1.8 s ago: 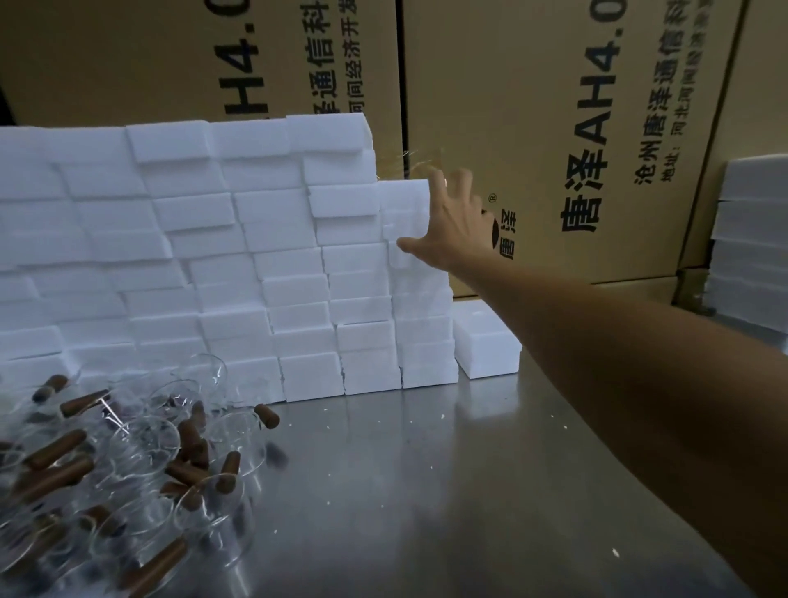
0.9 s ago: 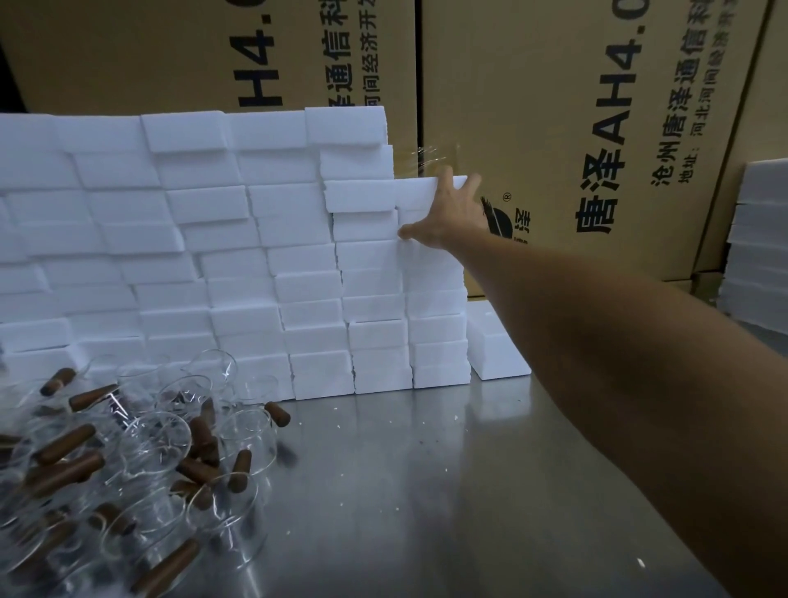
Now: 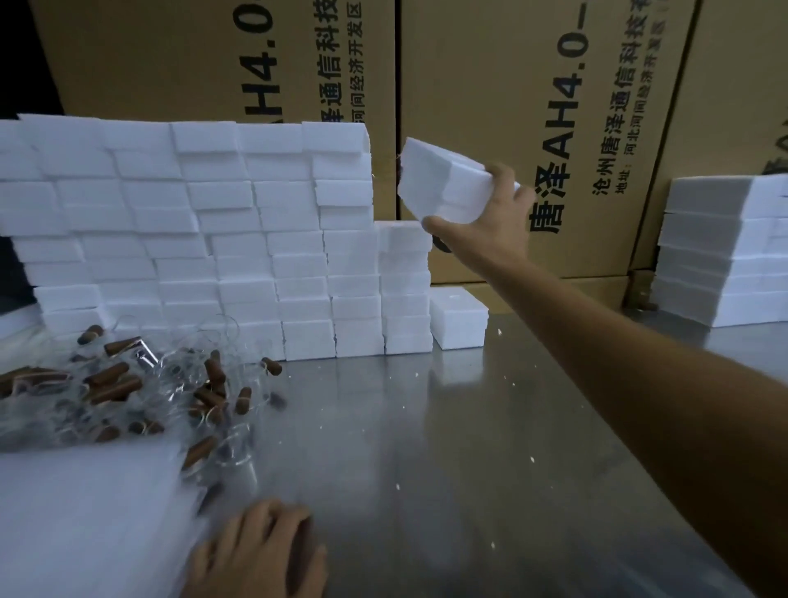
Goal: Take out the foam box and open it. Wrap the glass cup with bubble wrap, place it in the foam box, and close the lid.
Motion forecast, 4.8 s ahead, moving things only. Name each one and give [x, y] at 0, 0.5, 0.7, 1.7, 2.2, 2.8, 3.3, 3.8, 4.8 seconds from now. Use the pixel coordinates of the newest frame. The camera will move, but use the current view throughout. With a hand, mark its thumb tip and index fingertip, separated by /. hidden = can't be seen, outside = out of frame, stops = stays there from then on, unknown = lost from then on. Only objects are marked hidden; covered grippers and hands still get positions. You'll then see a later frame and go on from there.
white foam box lid: hidden [358, 449] [332, 499] [340, 542] [349, 545] [342, 515] [331, 505] [324, 510] [324, 510]
white foam box base: hidden [360, 479] [340, 530] outside stops
glass cup with wooden handle: [230, 449] [230, 449] [230, 449] [230, 449] [230, 449] [230, 449] [230, 449] [230, 449] [323, 406]

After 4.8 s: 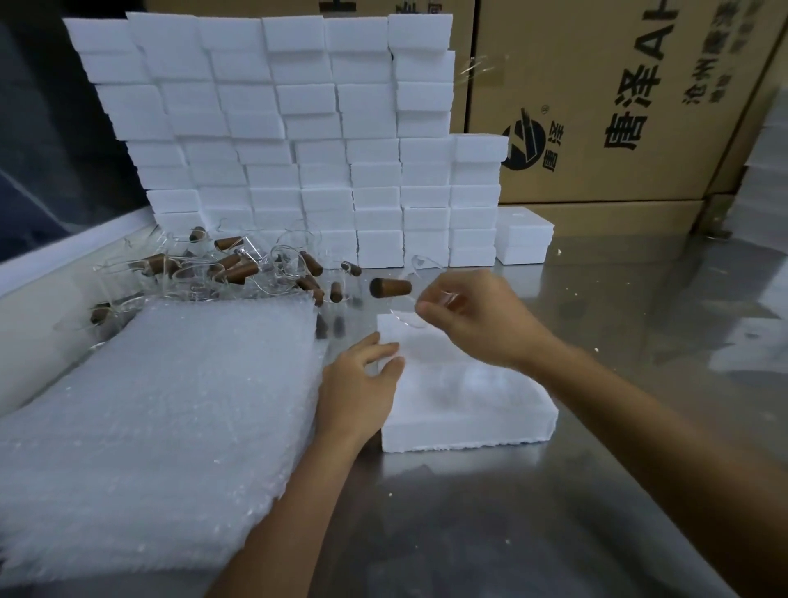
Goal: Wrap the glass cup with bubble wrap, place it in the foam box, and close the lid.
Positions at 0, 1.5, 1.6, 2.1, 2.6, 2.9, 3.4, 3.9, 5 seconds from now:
glass cup with wooden handle: [426, 284] [454, 356] [439, 353] [454, 348] [467, 342] [480, 333] [477, 333] [488, 327] [545, 297]
bubble wrap bag: [166, 413] [166, 413] [166, 413] [166, 413] [166, 413] [166, 413] [167, 381] [241, 340] [411, 325]
left hand: [397, 352]/[397, 340] [458, 388]/[457, 311] [441, 384]/[447, 311] [462, 387]/[435, 306] [435, 380]/[434, 288] [357, 341]/[326, 304] [278, 347]/[268, 356] [343, 295]/[341, 299] [408, 345]/[395, 355]
right hand: [417, 303]/[416, 310] [448, 332]/[443, 327] [449, 339]/[455, 320] [494, 346]/[482, 311] [468, 376]/[483, 303] [475, 368]/[499, 301] [475, 371]/[500, 302] [480, 366]/[513, 302] [568, 282]/[541, 320]

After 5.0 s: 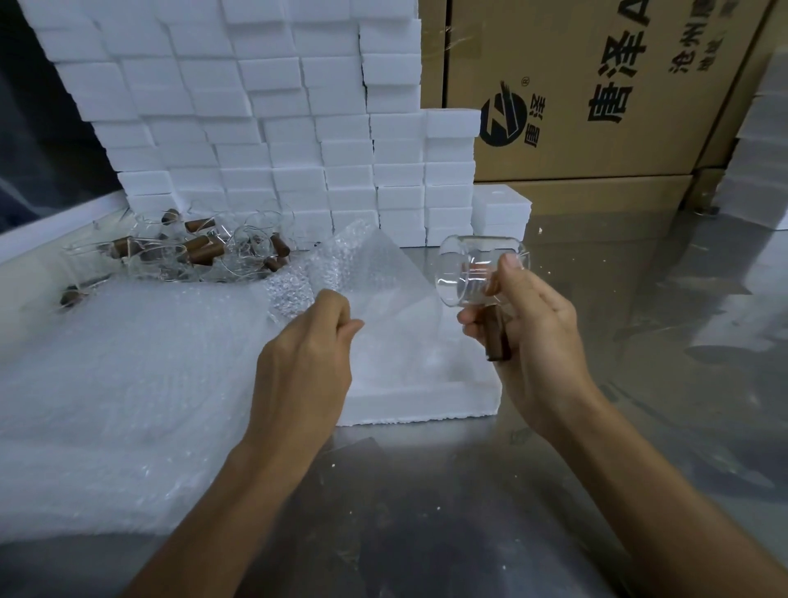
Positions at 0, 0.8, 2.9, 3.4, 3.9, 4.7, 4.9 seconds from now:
glass cup with wooden handle: [474, 271] [411, 310] [378, 339] [380, 341] [354, 328] [360, 337] [388, 346]
bubble wrap bag: [357, 302] [406, 289] [453, 379] [448, 383] [408, 355] [413, 274] [428, 267]
left hand: [351, 322]/[337, 332] [369, 359]/[379, 268] [408, 350]/[404, 330] [410, 357]/[397, 332] [384, 319]/[372, 303] [390, 318]/[373, 288] [411, 337]/[394, 302]
right hand: [500, 257]/[477, 296] [458, 276]/[437, 310] unknown

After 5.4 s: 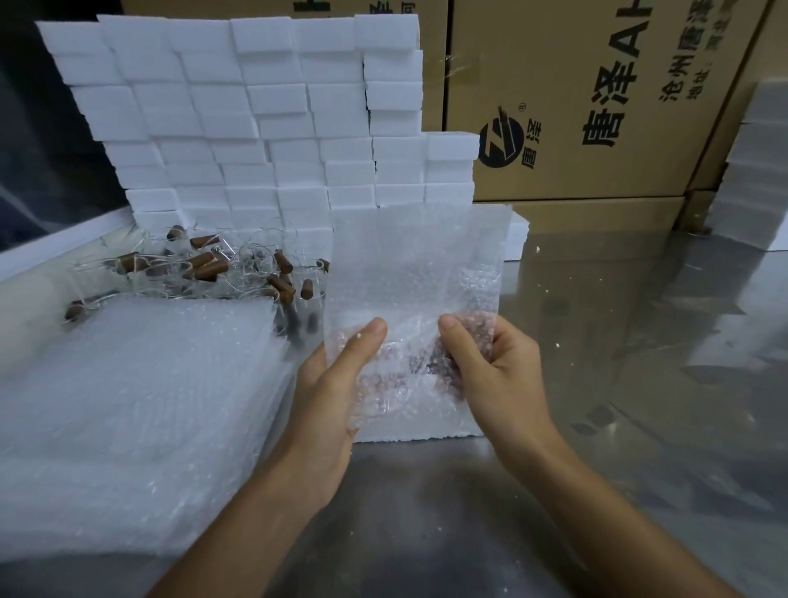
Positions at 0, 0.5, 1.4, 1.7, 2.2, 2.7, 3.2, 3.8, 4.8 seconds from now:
glass cup with wooden handle: [384, 376] [368, 380] [382, 388] [403, 386] [438, 378] [439, 378] [432, 390] [416, 381] [384, 381]
bubble wrap bag: [416, 314] [390, 315] [385, 369] [401, 386] [434, 384] [439, 381] [439, 382] [426, 372] [386, 381]
left hand: [389, 326]/[380, 307] [375, 328]/[389, 326] [388, 349]/[407, 327] [378, 350]/[385, 329] [358, 348]/[372, 311] [399, 356]/[383, 325] [481, 421]/[444, 385] [472, 393]/[430, 368] [427, 399]/[402, 337]
right hand: [444, 316]/[449, 349] [417, 344]/[430, 291] [423, 328]/[450, 384] [444, 330]/[476, 376] [468, 318]/[499, 362] [468, 316]/[495, 362] [475, 308]/[495, 361] [475, 306]/[487, 356] [385, 380]/[410, 412]

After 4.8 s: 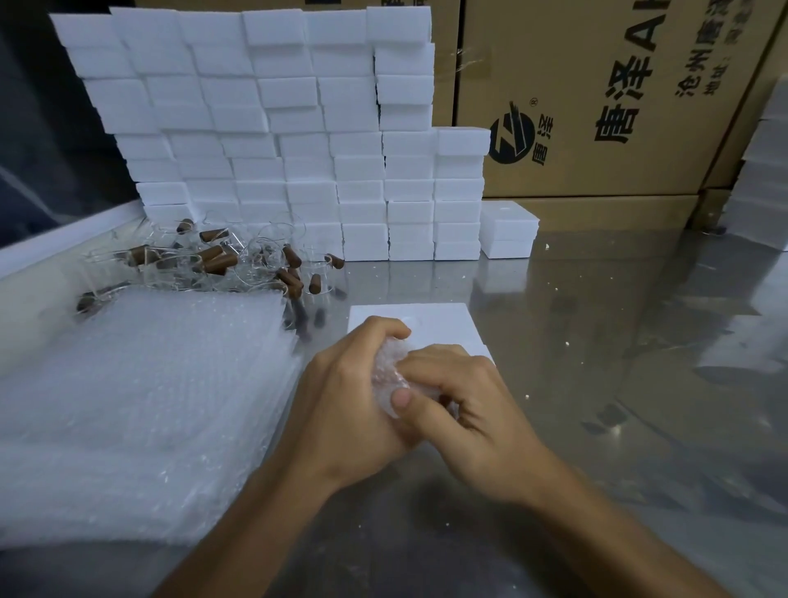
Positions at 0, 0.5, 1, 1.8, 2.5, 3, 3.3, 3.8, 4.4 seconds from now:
glass cup with wooden handle: [394, 376] [379, 357] [377, 390] [387, 394] [405, 349] [410, 344] [419, 349] [403, 340] [399, 330]
bubble wrap bag: [396, 376] [394, 361] [394, 392] [393, 394] [417, 350] [422, 341] [435, 348] [416, 336] [414, 328]
left hand: [438, 394]/[413, 332] [434, 379]/[398, 322] [393, 328]/[412, 359] [366, 300]/[423, 336] [386, 342]/[405, 328] [394, 384]/[389, 309] [408, 393]/[405, 311] [387, 373]/[386, 301] [393, 372]/[372, 288]
right hand: [396, 375]/[420, 407] [403, 379]/[402, 353] [375, 443]/[396, 390] [415, 375]/[400, 378] [449, 309]/[399, 322] [440, 345]/[435, 300] [450, 364]/[448, 322] [455, 336]/[456, 299] [464, 323]/[464, 294]

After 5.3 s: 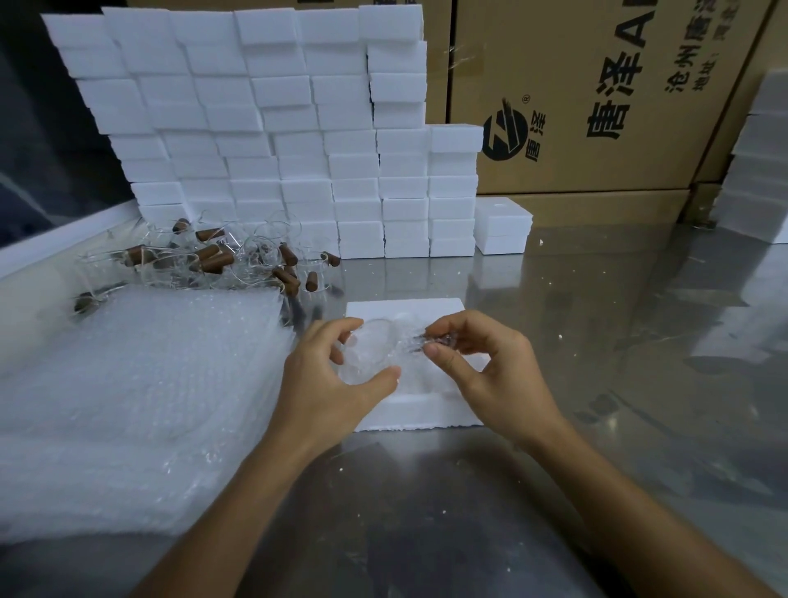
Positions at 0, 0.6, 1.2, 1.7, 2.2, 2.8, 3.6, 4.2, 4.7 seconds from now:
white foam box lid: [405, 316] [405, 316] [405, 316] [405, 316] [405, 316] [406, 308] [420, 337] [414, 349] [413, 351]
glass cup with wooden handle: [373, 349] [378, 363] [378, 360] [379, 361] [386, 367] [386, 367] hidden hidden hidden
bubble wrap bag: [385, 348] [393, 363] [392, 359] [393, 360] [400, 365] [400, 365] hidden hidden hidden
left hand: [397, 368]/[364, 318] [404, 380]/[366, 328] [405, 374]/[361, 324] [408, 377]/[362, 327] [374, 343]/[345, 320] [352, 330]/[356, 319] [352, 328]/[350, 310] [365, 347]/[357, 326] [362, 345]/[361, 324]
right hand: [428, 346]/[428, 336] [443, 366]/[441, 346] [448, 360]/[440, 348] [444, 361]/[441, 352] [463, 336]/[470, 313] [468, 324]/[476, 302] [493, 321]/[483, 298] [480, 334]/[468, 314] [462, 337]/[464, 313]

